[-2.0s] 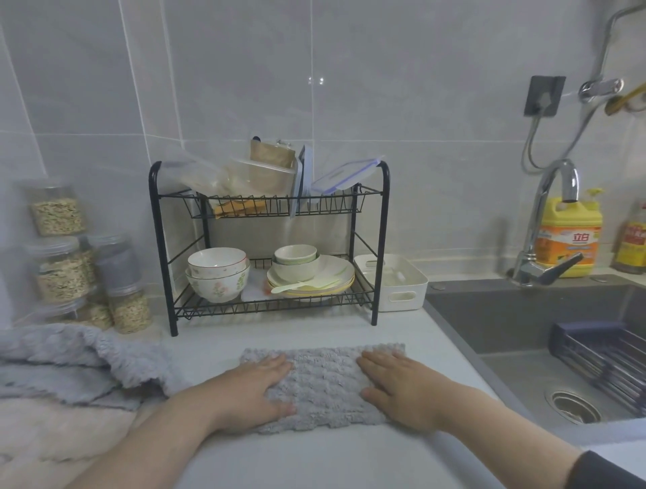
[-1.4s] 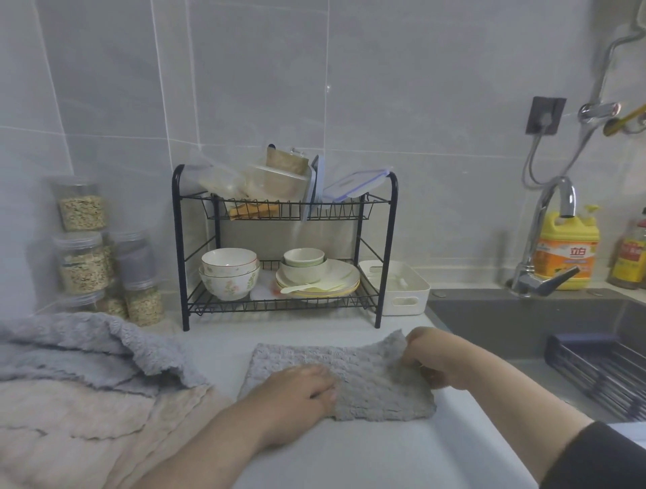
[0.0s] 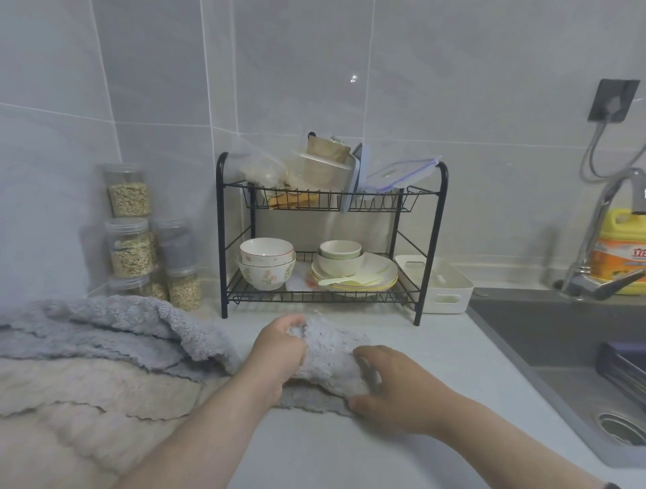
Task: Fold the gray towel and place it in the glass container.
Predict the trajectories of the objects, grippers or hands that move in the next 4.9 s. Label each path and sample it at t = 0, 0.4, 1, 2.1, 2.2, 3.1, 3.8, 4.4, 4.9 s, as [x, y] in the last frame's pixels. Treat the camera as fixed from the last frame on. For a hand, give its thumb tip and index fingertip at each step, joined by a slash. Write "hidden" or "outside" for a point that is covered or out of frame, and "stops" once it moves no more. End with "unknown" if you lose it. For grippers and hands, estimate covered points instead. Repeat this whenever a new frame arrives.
gray textured towel: [328, 365] [322, 362] [317, 371] [344, 286] [363, 250] hidden hidden hidden hidden
left hand: [296, 358]/[306, 318] [300, 360]/[294, 320] [303, 368]/[307, 336] [331, 287]/[330, 282] [351, 244]/[343, 237] unknown
right hand: [346, 392]/[352, 350] [366, 383]/[338, 363] [335, 367]/[334, 332] [367, 270]/[370, 257] [391, 237]/[393, 225] unknown

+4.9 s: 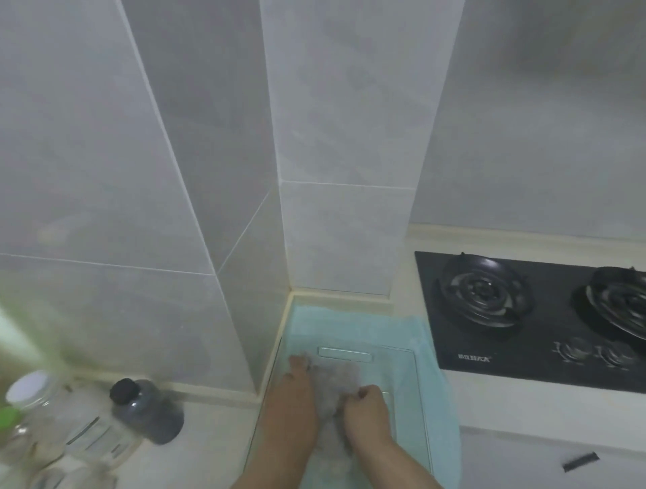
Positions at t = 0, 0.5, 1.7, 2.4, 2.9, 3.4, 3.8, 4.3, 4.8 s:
gray textured towel: [331, 398] [333, 393] [331, 394] [329, 394] [336, 400] [307, 442] [307, 442] hidden hidden
left hand: [303, 376]/[294, 348] [323, 418]/[319, 358] [350, 422]/[338, 369] [344, 409]/[335, 369] [350, 419]/[329, 362] outside/[98, 475] unknown
right hand: [348, 399]/[353, 395] [345, 393]/[353, 352] [352, 396]/[353, 389] [352, 398]/[352, 385] [363, 404]/[369, 379] [288, 428]/[269, 408] unknown

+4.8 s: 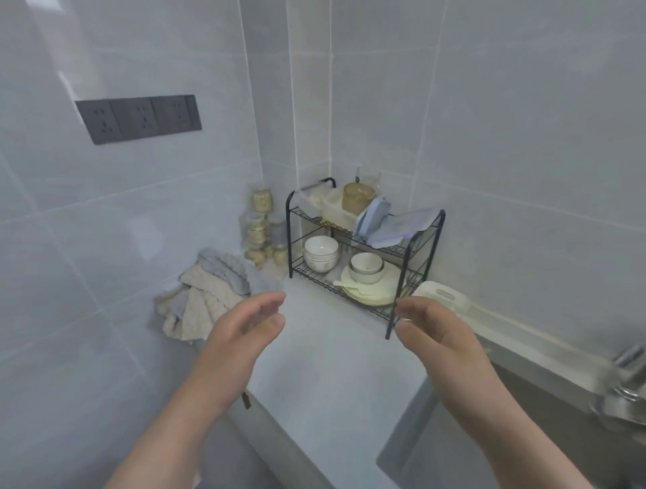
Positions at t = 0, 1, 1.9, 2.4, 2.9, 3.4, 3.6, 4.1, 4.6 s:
gray textured towel: [237, 271] [237, 271] [240, 269] [242, 277] [258, 292] [317, 310] [308, 309] [278, 362] [296, 363]
left hand: [282, 322]/[291, 294] [257, 214]/[265, 213] [246, 283]/[257, 274] [240, 275]/[243, 275] [256, 243]/[253, 239] [306, 251]/[303, 254] [295, 264]/[295, 264] [250, 350]/[253, 354] [295, 315]/[295, 321]
right hand: [398, 323]/[393, 302] [308, 240]/[313, 231] [246, 292]/[259, 274] [275, 278]/[268, 278] [313, 277]/[307, 270] [371, 286]/[377, 284] [360, 303]/[358, 298] [298, 410]/[297, 401] [334, 361]/[336, 363]

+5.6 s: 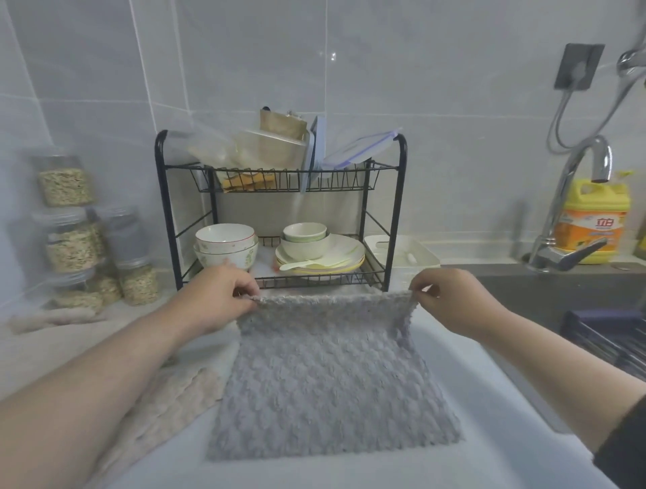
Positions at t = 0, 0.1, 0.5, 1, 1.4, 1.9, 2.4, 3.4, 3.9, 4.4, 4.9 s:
gray textured towel: [331, 373] [333, 382] [342, 412] [340, 416] [338, 416] [332, 412] [367, 406] [333, 391] [324, 403] [310, 402] [319, 404]
left hand: [255, 305]/[261, 304] [246, 322]/[255, 322] [238, 415]/[240, 425] [223, 439]/[223, 447] [273, 399]/[289, 352] [286, 439]/[279, 360] [358, 428]/[350, 368] [301, 300]/[346, 324] [298, 385]/[297, 374] [286, 368]/[278, 361] [304, 409]/[303, 349]
right hand: [419, 292]/[411, 295] [431, 312]/[422, 316] [462, 409]/[459, 418] [464, 443]/[457, 442] [405, 387]/[394, 360] [385, 407]/[383, 358] [424, 361]/[427, 355] [313, 304]/[323, 287] [338, 372]/[324, 366] [328, 387]/[308, 362] [344, 394]/[339, 350]

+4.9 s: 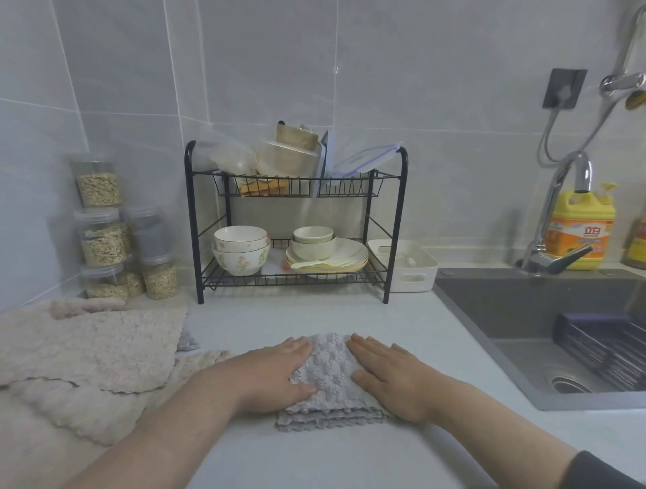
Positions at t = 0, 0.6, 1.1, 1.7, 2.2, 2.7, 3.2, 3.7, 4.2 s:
gray textured towel: [330, 381] [336, 378] [353, 277] [446, 138] outside hidden hidden hidden hidden
left hand: [317, 385]/[315, 336] [309, 364]/[298, 357] [328, 272]/[329, 263] [410, 122]/[415, 103] outside unknown
right hand: [352, 370]/[347, 337] [362, 360]/[367, 353] [379, 264]/[387, 251] [487, 131]/[492, 126] outside unknown

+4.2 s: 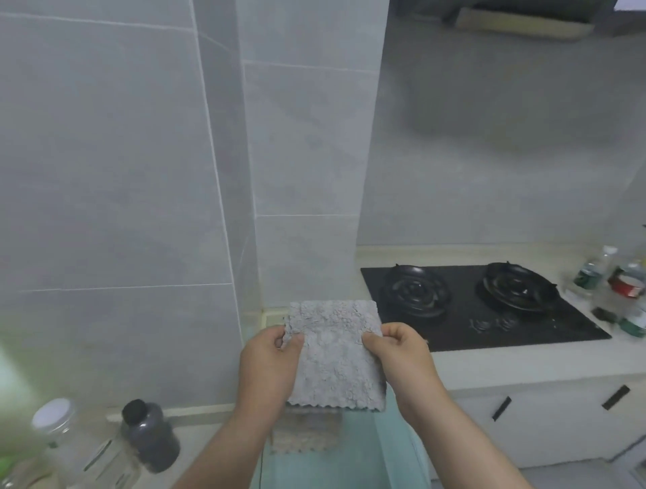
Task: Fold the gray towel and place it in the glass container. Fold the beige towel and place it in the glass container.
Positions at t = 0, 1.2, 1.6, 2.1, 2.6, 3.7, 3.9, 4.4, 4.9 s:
gray textured towel: [335, 354] [320, 381] [317, 386] [320, 384] [314, 383] [309, 386] [309, 386] [309, 386] hidden
left hand: [298, 332]/[297, 349] [298, 427]/[305, 384] [300, 400]/[302, 349] [304, 392]/[305, 351] [331, 392]/[317, 361] [216, 407]/[211, 375] outside/[124, 454] unknown
right hand: [365, 336]/[370, 338] [326, 376]/[326, 345] [323, 393]/[324, 354] [318, 377]/[331, 352] [330, 379]/[321, 386] [333, 349]/[321, 334] [309, 383]/[291, 364] unknown

